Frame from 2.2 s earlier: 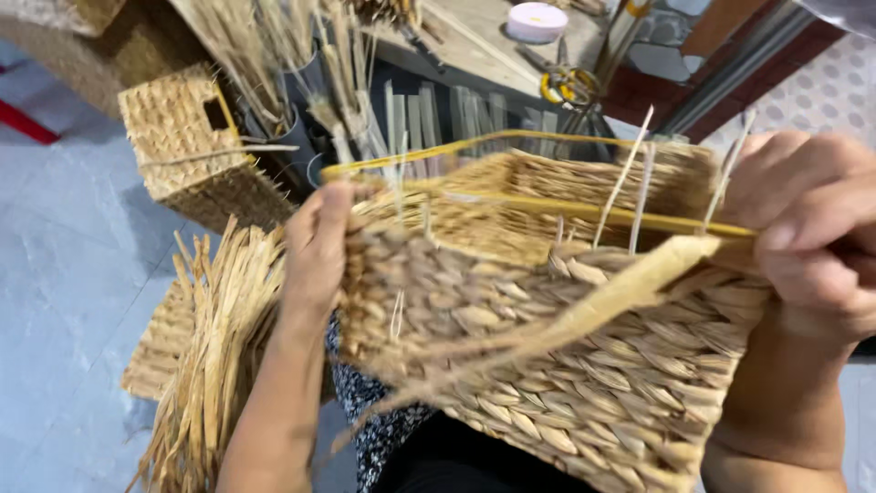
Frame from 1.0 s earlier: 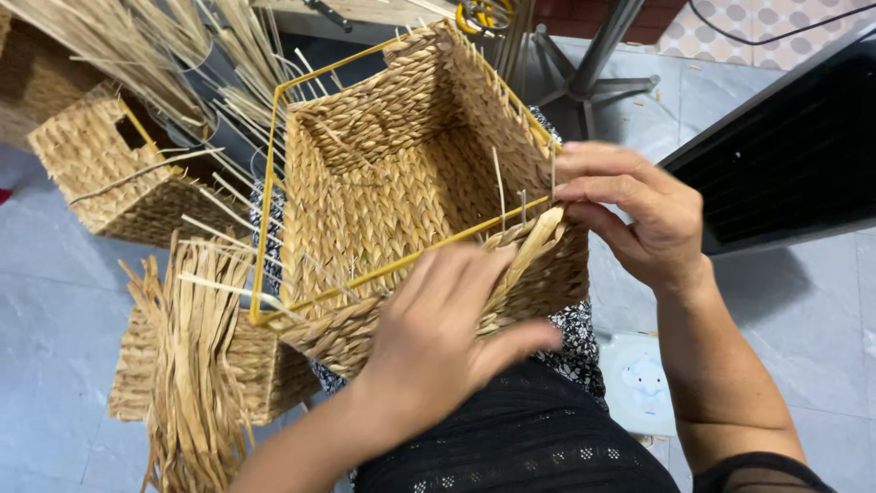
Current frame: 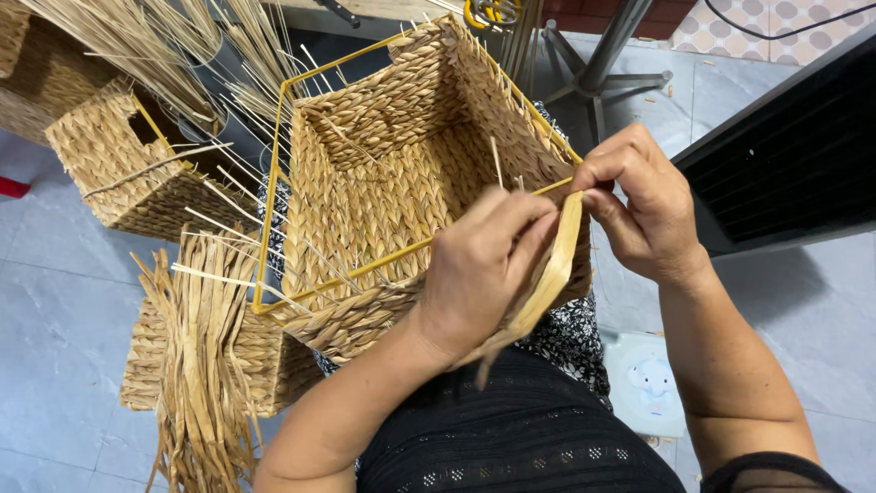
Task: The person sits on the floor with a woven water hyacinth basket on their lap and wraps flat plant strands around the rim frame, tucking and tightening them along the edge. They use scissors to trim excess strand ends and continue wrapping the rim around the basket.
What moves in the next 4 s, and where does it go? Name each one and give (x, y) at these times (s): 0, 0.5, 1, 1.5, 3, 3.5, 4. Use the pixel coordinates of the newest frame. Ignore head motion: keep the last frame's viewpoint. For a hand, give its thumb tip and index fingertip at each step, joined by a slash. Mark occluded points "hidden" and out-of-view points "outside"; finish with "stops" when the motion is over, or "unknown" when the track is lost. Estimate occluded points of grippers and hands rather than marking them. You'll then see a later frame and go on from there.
wide flat water hyacinth strand: (547, 285) (416, 277) (426, 292) (457, 285) (381, 322) (378, 332) (429, 292)
narrow water hyacinth strand: hidden (534, 309) (534, 309) hidden (492, 345) (491, 366) hidden
left hand: (557, 226)/(556, 205) (484, 269)/(481, 244) (524, 319)/(509, 292) (525, 287)/(520, 273) (529, 294)/(548, 267) (518, 289)/(519, 277) (469, 252)/(502, 209)
right hand: (570, 189)/(582, 184) (568, 194)/(556, 191) (570, 183)/(586, 166) (611, 189)/(605, 176) (618, 175)/(606, 165) (560, 240)/(545, 210) (548, 214)/(551, 200)

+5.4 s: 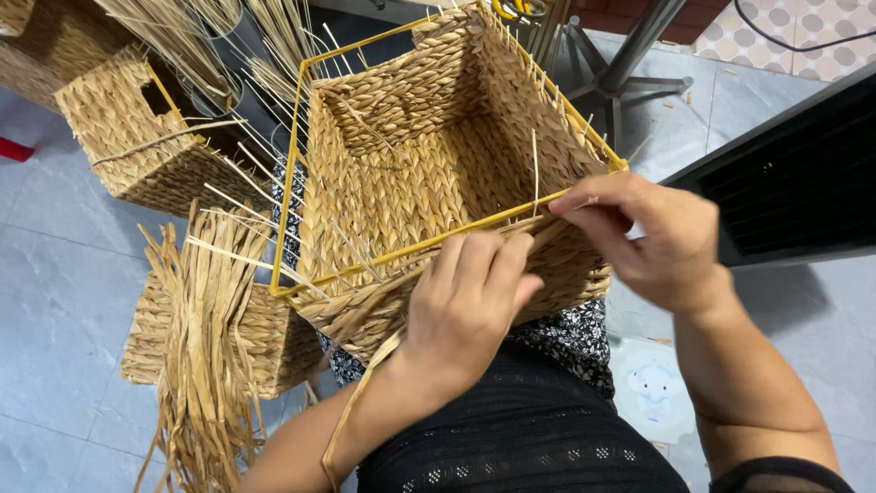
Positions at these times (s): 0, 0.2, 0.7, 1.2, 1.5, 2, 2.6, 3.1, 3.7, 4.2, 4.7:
woven basket with yellow rim frame: (445, 185) (443, 184) (443, 184) (442, 184) (442, 185) (437, 179) (438, 181) (438, 180) (444, 188) (586, 142) (649, 129)
small reddish wooden stool: hidden hidden hidden hidden hidden hidden hidden hidden hidden (365, 174) (424, 156)
wide flat water hyacinth strand: (383, 353) (391, 342) (420, 294) (395, 256) (408, 271) (453, 299) (473, 320) (365, 287) (409, 257) (439, 70) (439, 70)
left hand: (527, 280)/(519, 249) (514, 252)/(515, 246) (547, 352)/(542, 335) (507, 210)/(506, 147) (534, 202)/(530, 149) (554, 230)/(539, 210) (541, 211)/(532, 203) (506, 259)/(488, 208) (306, 352)/(309, 306) (354, 204)/(358, 191) (387, 148)/(354, 152)
right hand: (576, 205)/(583, 190) (615, 217)/(604, 198) (542, 217)/(543, 204) (553, 209)/(560, 198) (562, 206)/(563, 196) (573, 199)/(569, 192) (569, 196)/(568, 190) (542, 208)/(536, 202) (577, 202)/(594, 176) (661, 79)/(673, 75) (685, 104)/(691, 100)

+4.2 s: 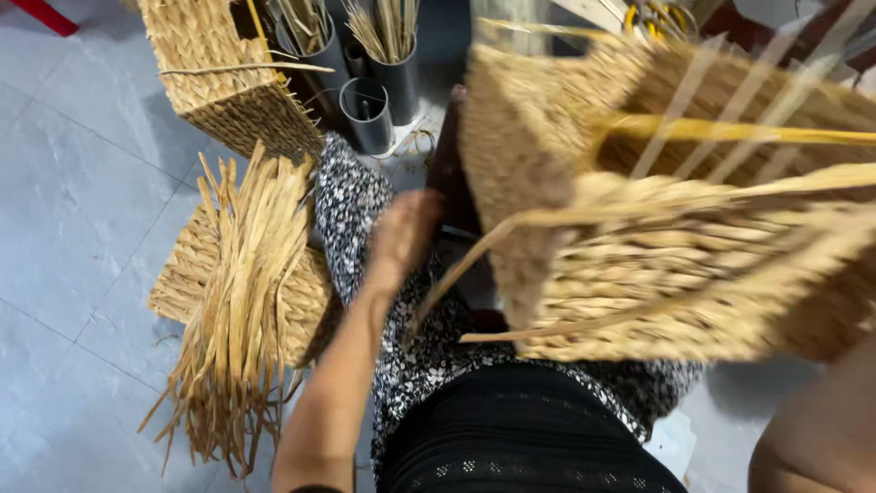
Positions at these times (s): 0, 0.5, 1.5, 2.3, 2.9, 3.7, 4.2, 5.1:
woven basket with yellow rim frame: (684, 205) (758, 215) (757, 230) (549, 226) (562, 237) (552, 230) stops
small reddish wooden stool: (449, 171) (503, 164) (496, 153) hidden hidden hidden hidden hidden
wide flat water hyacinth strand: (602, 215) (602, 215) (602, 215) (509, 271) (513, 299) (460, 280) (428, 301) (516, 244)
left hand: (431, 199)/(436, 186) (470, 146)/(432, 140) (511, 218)/(506, 189) (388, 268)/(407, 258) (236, 295)/(234, 277) (612, 260)/(615, 246) (597, 262)/(596, 243) (611, 297)/(604, 278)
right hand: (790, 170)/(804, 171) (807, 203)/(815, 202) (815, 256)/(818, 251) (670, 219)/(692, 217) (710, 230)/(737, 218) (647, 222)/(667, 217) (636, 258)/(645, 232) (633, 232)/(649, 218)

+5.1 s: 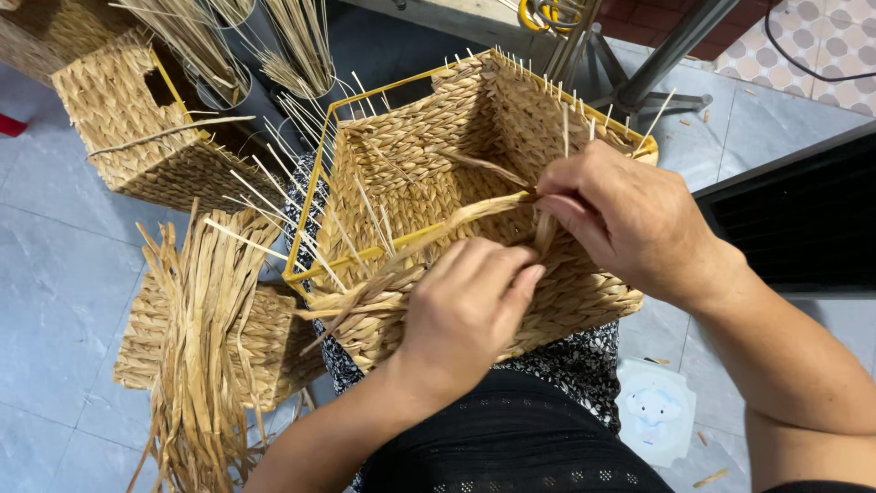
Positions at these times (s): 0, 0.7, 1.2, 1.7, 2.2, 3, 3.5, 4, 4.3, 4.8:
wide flat water hyacinth strand: (431, 240) (479, 289) (524, 355) (509, 348) (540, 343) (500, 171) (474, 113) (480, 145) (484, 167) (492, 208)
left hand: (537, 274)/(526, 255) (527, 233)/(525, 173) (534, 229)/(548, 204) (549, 231)/(552, 205) (549, 230)/(548, 207) (519, 248)/(533, 215) (525, 215)/(543, 181) (488, 224)/(485, 195) (485, 225)/(475, 202) (499, 209)/(483, 207)
right hand: (545, 203)/(552, 185) (556, 237)/(561, 196) (555, 133)/(533, 133) (530, 197)/(525, 207) (527, 182)/(514, 191) (453, 144)/(460, 160) (426, 27)/(433, 65) outside (649, 182)/(644, 177) (553, 223)/(541, 204)

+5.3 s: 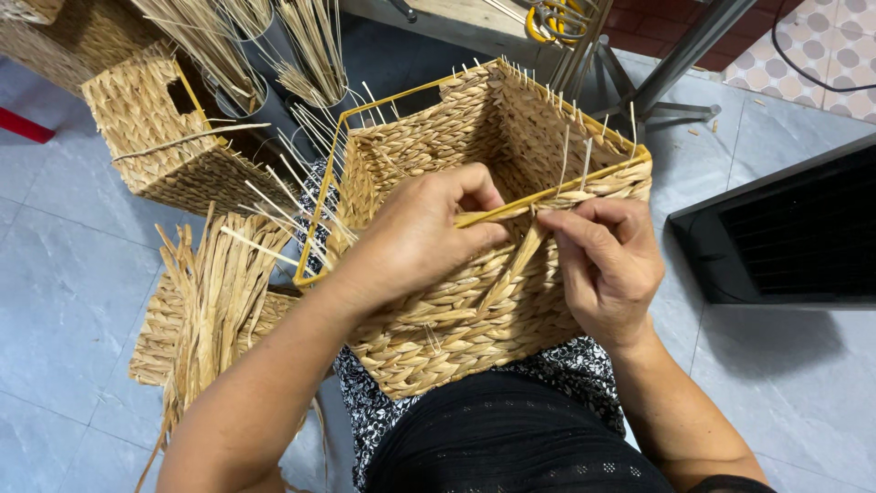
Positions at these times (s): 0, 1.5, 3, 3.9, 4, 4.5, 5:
wide flat water hyacinth strand: (479, 216) (591, 228) (661, 265) (658, 362) stops
narrow water hyacinth strand: (509, 274) (509, 274) (397, 329) (400, 320) (399, 320) (445, 277) (514, 247)
left hand: (501, 229)/(489, 215) (489, 203)/(484, 167) (508, 258)/(510, 219) (523, 296)/(518, 241) (520, 297)/(517, 243) (513, 303)/(512, 251) (523, 282)/(536, 246)
right hand: (559, 226)/(552, 213) (566, 197)/(577, 193) (671, 269)/(662, 263) (627, 194)/(581, 188) (581, 214)/(526, 215) (547, 220)/(528, 200) unknown

